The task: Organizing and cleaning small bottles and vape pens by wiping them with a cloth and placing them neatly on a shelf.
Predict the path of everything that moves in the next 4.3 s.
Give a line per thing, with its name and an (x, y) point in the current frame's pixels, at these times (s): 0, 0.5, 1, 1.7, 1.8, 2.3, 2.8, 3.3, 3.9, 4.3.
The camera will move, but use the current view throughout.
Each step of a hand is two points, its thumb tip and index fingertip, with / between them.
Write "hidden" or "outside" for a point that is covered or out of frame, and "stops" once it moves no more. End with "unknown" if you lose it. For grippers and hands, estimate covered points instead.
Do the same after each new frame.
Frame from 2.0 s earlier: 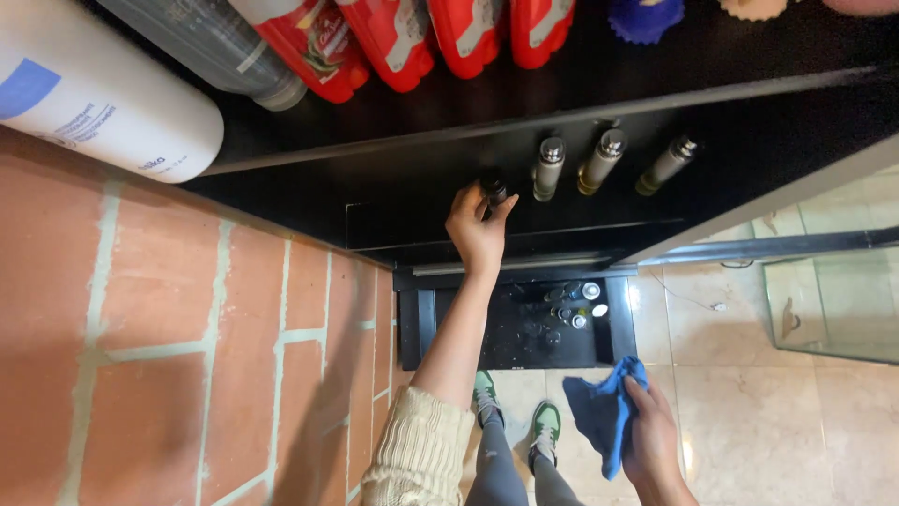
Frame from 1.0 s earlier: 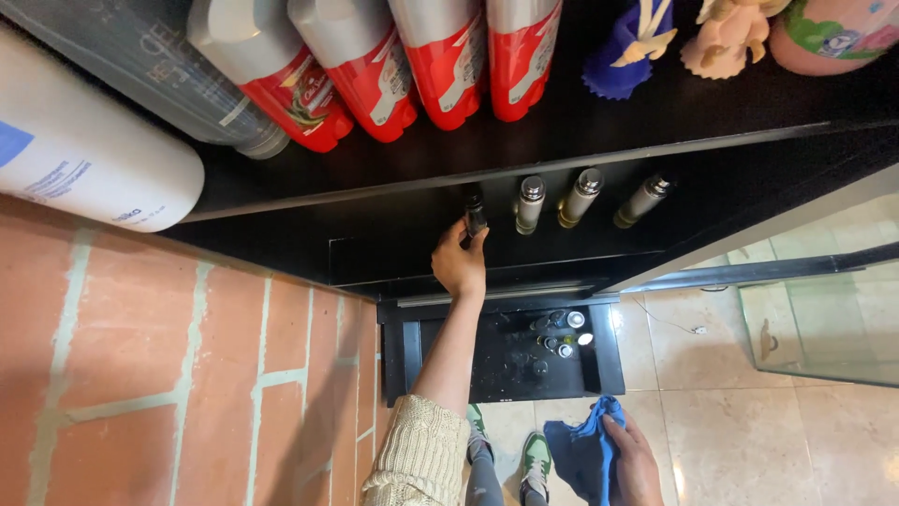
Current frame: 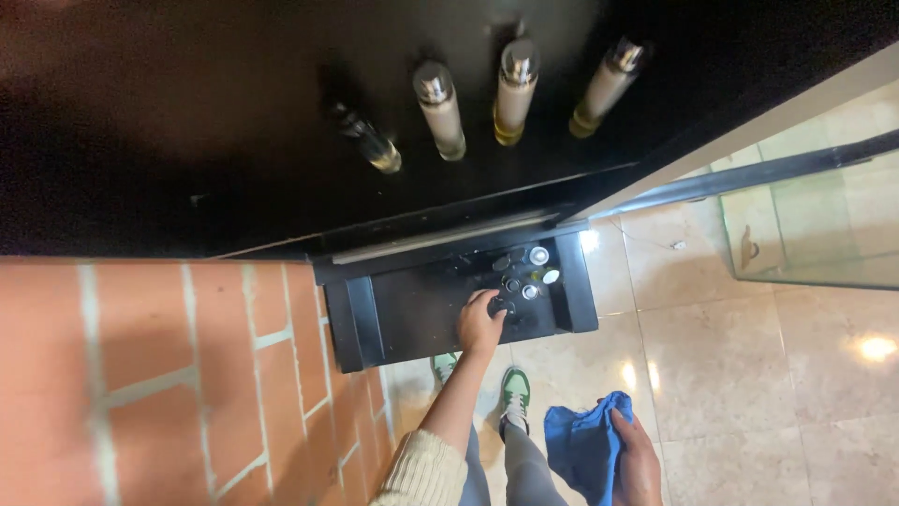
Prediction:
blue cleaning cloth: (583, 446) (567, 429) (563, 429) (485, 447) (492, 460) outside outside outside outside outside
black-capped yellow perfume bottle: (511, 285) (513, 281) (497, 303) (447, 459) (442, 486) outside outside outside outside outside
left hand: (503, 311)/(498, 293) (518, 294)/(516, 274) (498, 309)/(496, 293) (483, 468)/(471, 421) (480, 493)/(469, 442) outside outside outside outside outside
right hand: (615, 409)/(599, 402) (591, 403)/(583, 398) (595, 398)/(577, 388) (486, 473)/(490, 413) (483, 491)/(494, 425) outside (471, 503)/outside outside outside outside

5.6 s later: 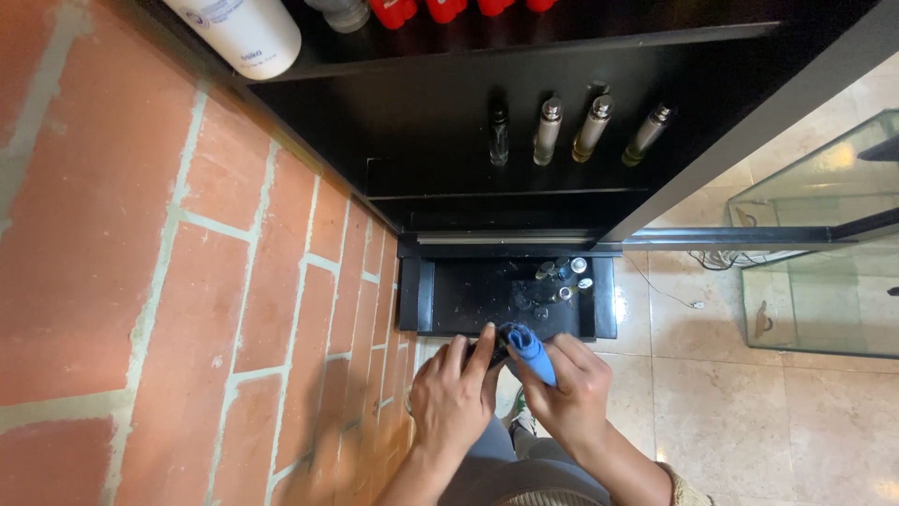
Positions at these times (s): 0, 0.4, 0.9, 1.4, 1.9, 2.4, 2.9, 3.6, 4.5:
blue cleaning cloth: (530, 354) (528, 343) (489, 341) (510, 351) (506, 363) (507, 378) (486, 378) (472, 353) (494, 368)
black-capped yellow perfume bottle: (486, 358) (488, 371) (489, 378) (488, 376) (479, 360) (482, 357) (489, 345) (476, 405) (480, 356)
left hand: (501, 361)/(491, 326) (498, 383)/(511, 353) (499, 386)/(489, 355) (499, 388)/(492, 359) (468, 368)/(478, 348) (484, 370)/(470, 330) (497, 371)/(476, 328) (474, 401)/(505, 390) (490, 386)/(470, 348)
right hand: (518, 347)/(532, 369) (511, 321)/(541, 349) (520, 353)/(474, 349) (521, 330)/(496, 340) (487, 368)/(485, 364) (501, 369)/(498, 371) (480, 388)/(477, 375) (497, 387)/(476, 385) (470, 399)/(471, 388)

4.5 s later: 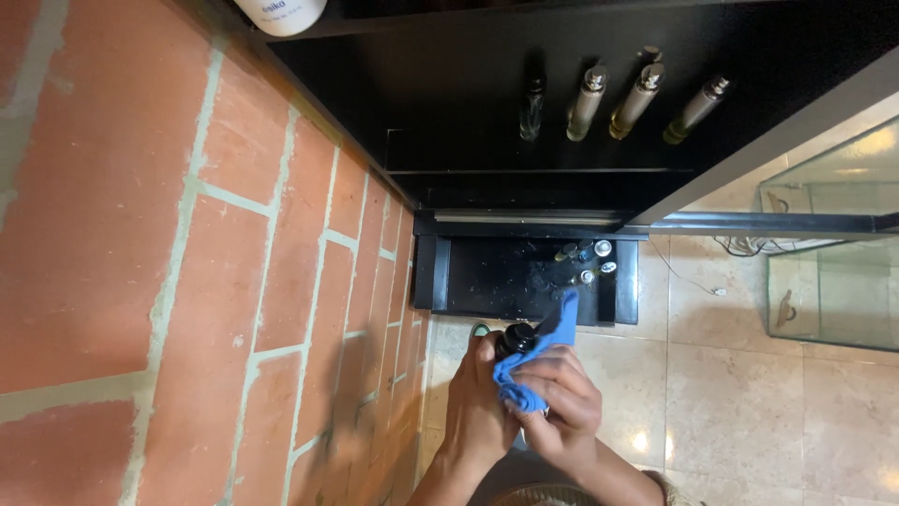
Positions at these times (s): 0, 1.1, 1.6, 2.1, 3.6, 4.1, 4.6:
blue cleaning cloth: (534, 363) hidden hidden (578, 345) hidden (646, 328) (600, 310)
black-capped yellow perfume bottle: (514, 347) (463, 114) (468, 106) stops
silver-capped perfume bottle: (584, 277) (584, 277) (584, 277) (584, 277) (587, 273) (572, 284) (590, 317)
left hand: (524, 378)/(503, 338) (480, 109)/(460, 97) (486, 104)/(463, 97) (489, 137)/(456, 119) (590, 280)/(592, 267) (584, 289)/(582, 277) (606, 305)/(611, 297)

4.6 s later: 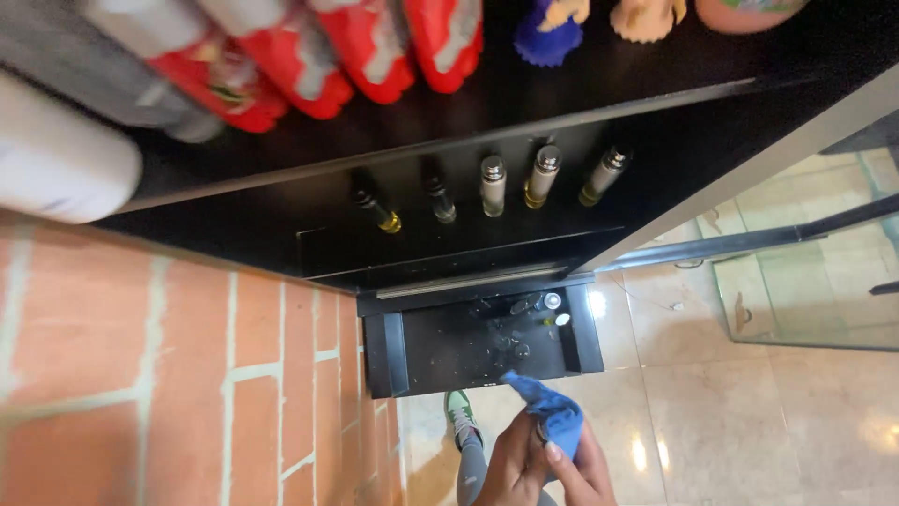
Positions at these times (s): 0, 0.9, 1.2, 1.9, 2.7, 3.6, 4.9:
blue cleaning cloth: (552, 413) (470, 494) (471, 441) (459, 498) outside outside outside
silver-capped perfume bottle: (541, 433) outside outside outside outside outside outside
left hand: (550, 437)/(557, 411) outside/(483, 482) outside/(474, 505) outside outside/(450, 497) outside outside
right hand: (555, 447)/(562, 409) (489, 487)/(481, 484) (495, 445)/(475, 426) (458, 458)/(461, 471) outside outside/(420, 489) outside

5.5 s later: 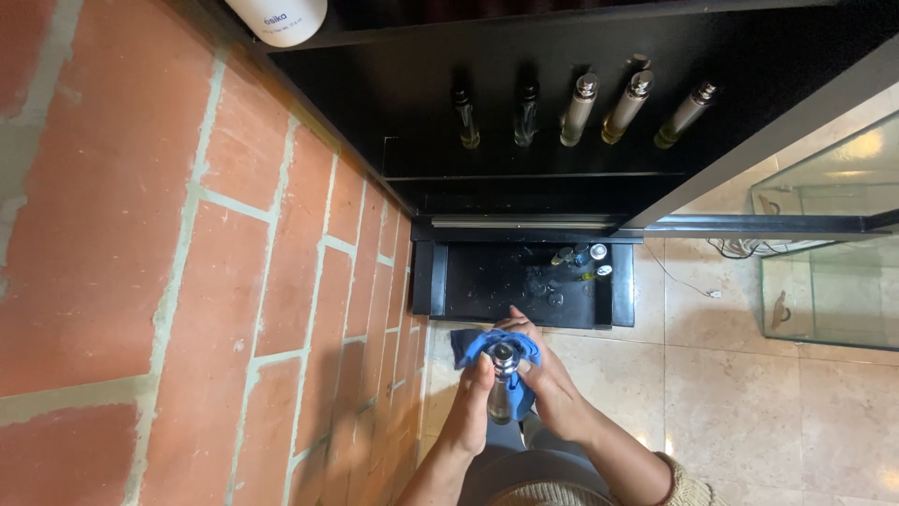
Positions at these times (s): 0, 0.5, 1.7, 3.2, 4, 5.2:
blue cleaning cloth: (497, 354) (499, 360) (461, 335) (522, 290) (533, 296) (619, 323)
silver-capped perfume bottle: (501, 381) (506, 406) (484, 341) (404, 187) (396, 122) (396, 123)
left hand: (484, 358)/(519, 350) (496, 367)/(523, 419) (411, 420)/(413, 356) (419, 181)/(404, 177) (411, 119)/(392, 115) (527, 240)/(517, 228)
right hand: (521, 359)/(493, 346) (503, 346)/(494, 352) (468, 322)/(464, 313) (534, 266)/(530, 280) (539, 273)/(540, 284) (633, 311)/(628, 325)

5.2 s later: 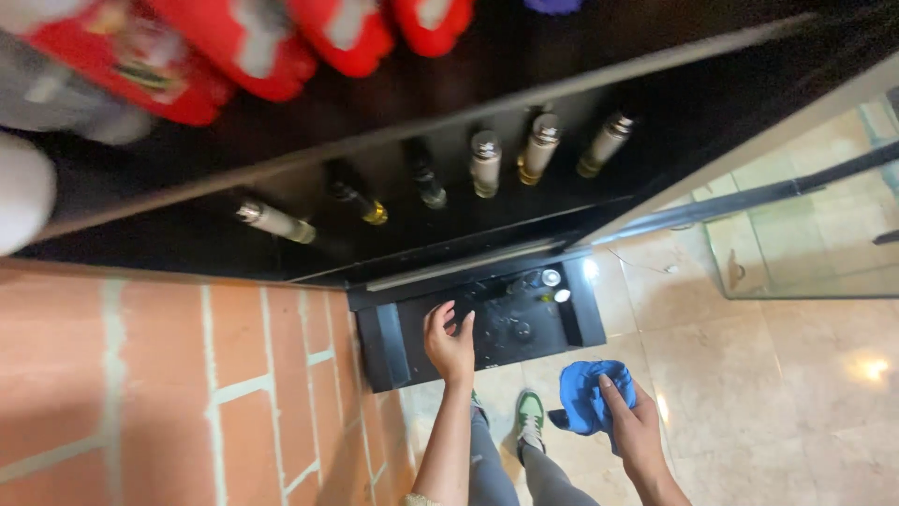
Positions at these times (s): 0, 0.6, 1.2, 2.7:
blue cleaning cloth: (591, 395) (614, 392) (588, 339) (561, 318)
small bottle with round clear cap: (551, 277) (551, 277) (551, 277) (542, 347)
left hand: (468, 313)/(453, 303) (511, 327)/(499, 307) (546, 298)/(549, 276) (549, 364)/(543, 336)
right hand: (603, 377)/(601, 395) (629, 378)/(618, 374) (600, 336)/(596, 332) (571, 338)/(576, 314)

